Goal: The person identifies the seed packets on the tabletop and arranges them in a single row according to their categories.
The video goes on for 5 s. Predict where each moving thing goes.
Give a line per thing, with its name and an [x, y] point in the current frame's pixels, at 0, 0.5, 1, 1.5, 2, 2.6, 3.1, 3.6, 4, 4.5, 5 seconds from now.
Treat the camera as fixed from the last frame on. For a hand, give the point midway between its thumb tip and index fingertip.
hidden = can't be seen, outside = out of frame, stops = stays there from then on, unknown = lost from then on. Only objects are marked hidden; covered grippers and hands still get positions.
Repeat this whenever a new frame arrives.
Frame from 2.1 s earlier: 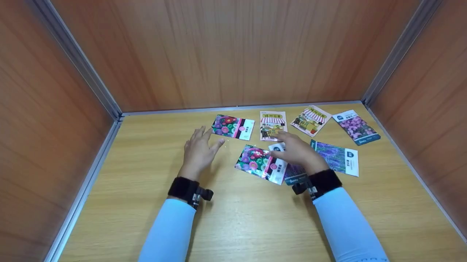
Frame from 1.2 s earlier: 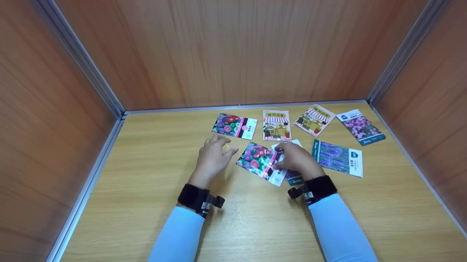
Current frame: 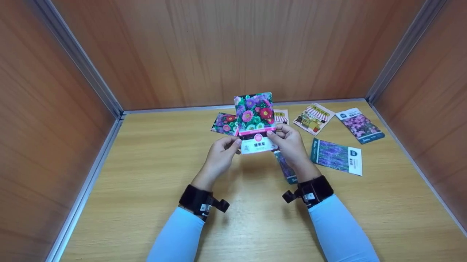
multicolored aster seed packet: [256, 123] [253, 125] [252, 125] [252, 125] [251, 126] [219, 118] [180, 140] [174, 148] [175, 149] [169, 149] [168, 150]
left hand: [238, 141] [238, 142] [237, 142] [236, 142] [234, 143] [203, 134] [163, 146] [152, 160] [175, 150] [174, 155] [216, 147]
right hand: [266, 130] [263, 133] [264, 135] [264, 135] [264, 136] [269, 147] [278, 154] stops

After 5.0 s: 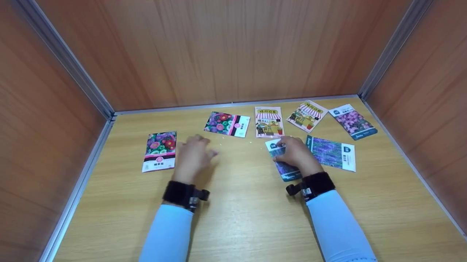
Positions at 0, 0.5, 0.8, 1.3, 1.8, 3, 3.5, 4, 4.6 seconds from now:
multicolored aster seed packet: [227, 124] [228, 122] [228, 123] [226, 135] [207, 139] [191, 146] stops
left hand: [209, 147] [249, 142] [247, 145] [225, 151] [208, 156] [192, 162] [191, 163] [190, 162] [195, 155]

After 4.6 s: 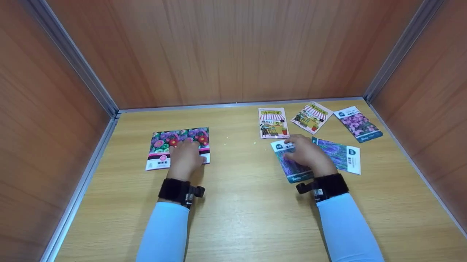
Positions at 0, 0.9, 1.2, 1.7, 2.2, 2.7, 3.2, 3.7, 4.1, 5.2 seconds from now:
lavender seed packet: [292, 160] [270, 161] [256, 160] [243, 154] [236, 149] [230, 144] [224, 142] [224, 142] stops
left hand: [199, 154] [190, 149] [196, 149] [218, 153] [231, 160] [225, 158] [219, 155] [218, 155] [216, 156] [214, 161]
right hand: [281, 150] [267, 166] [257, 169] [242, 163] [234, 159] [245, 160] [245, 160] [251, 155] [264, 148] [269, 144]

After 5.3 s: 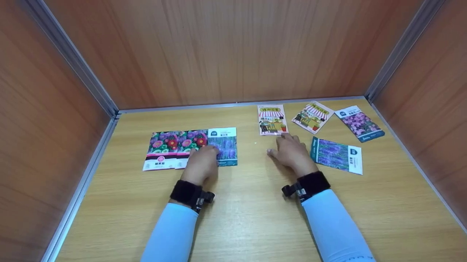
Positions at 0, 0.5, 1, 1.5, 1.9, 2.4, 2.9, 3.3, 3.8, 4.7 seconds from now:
lavender seed packet: [336, 155] [336, 155] [329, 158] [278, 160] [264, 159] [263, 160] [263, 160] [263, 160] [263, 160] [254, 148]
pink flower-stall cartoon seed packet: [272, 119] [272, 120] [272, 120] [272, 120] [272, 120] [272, 119] [286, 119] [297, 120] stops
pink flower-stall cartoon seed packet: [314, 117] [314, 117] [314, 117] [314, 117] [314, 117] [314, 117] [319, 116] [328, 114] stops
right hand: [271, 146] [310, 142] [310, 159] [263, 167] [252, 167] [270, 136] [285, 137] [294, 137] [262, 167] [253, 157]

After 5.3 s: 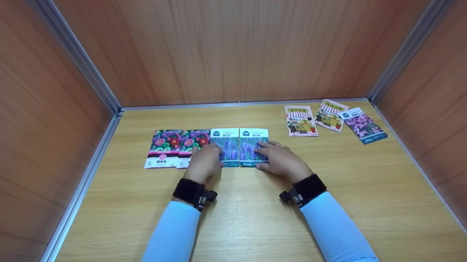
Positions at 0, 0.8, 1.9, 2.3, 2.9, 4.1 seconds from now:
pink flower-stall cartoon seed packet: [301, 121] [301, 121] [299, 123] [297, 135] [295, 139] [285, 147]
right hand: [251, 158] [251, 157] [287, 144] [291, 149] [289, 148] [277, 156]

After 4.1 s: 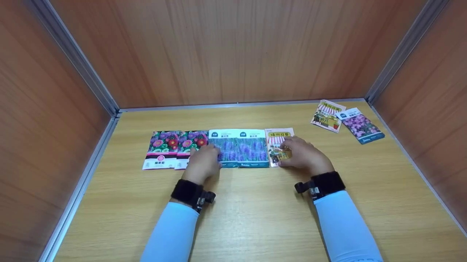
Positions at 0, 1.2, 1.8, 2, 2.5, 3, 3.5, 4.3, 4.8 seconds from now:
pink flower-stall cartoon seed packet: [328, 116] [328, 116] [328, 116] [329, 115] [318, 117] [319, 133] [315, 137] [314, 144] [311, 145]
right hand: [275, 157] [288, 140] [301, 134] [308, 128] [307, 136] [308, 151] [308, 136] [303, 148] [301, 149]

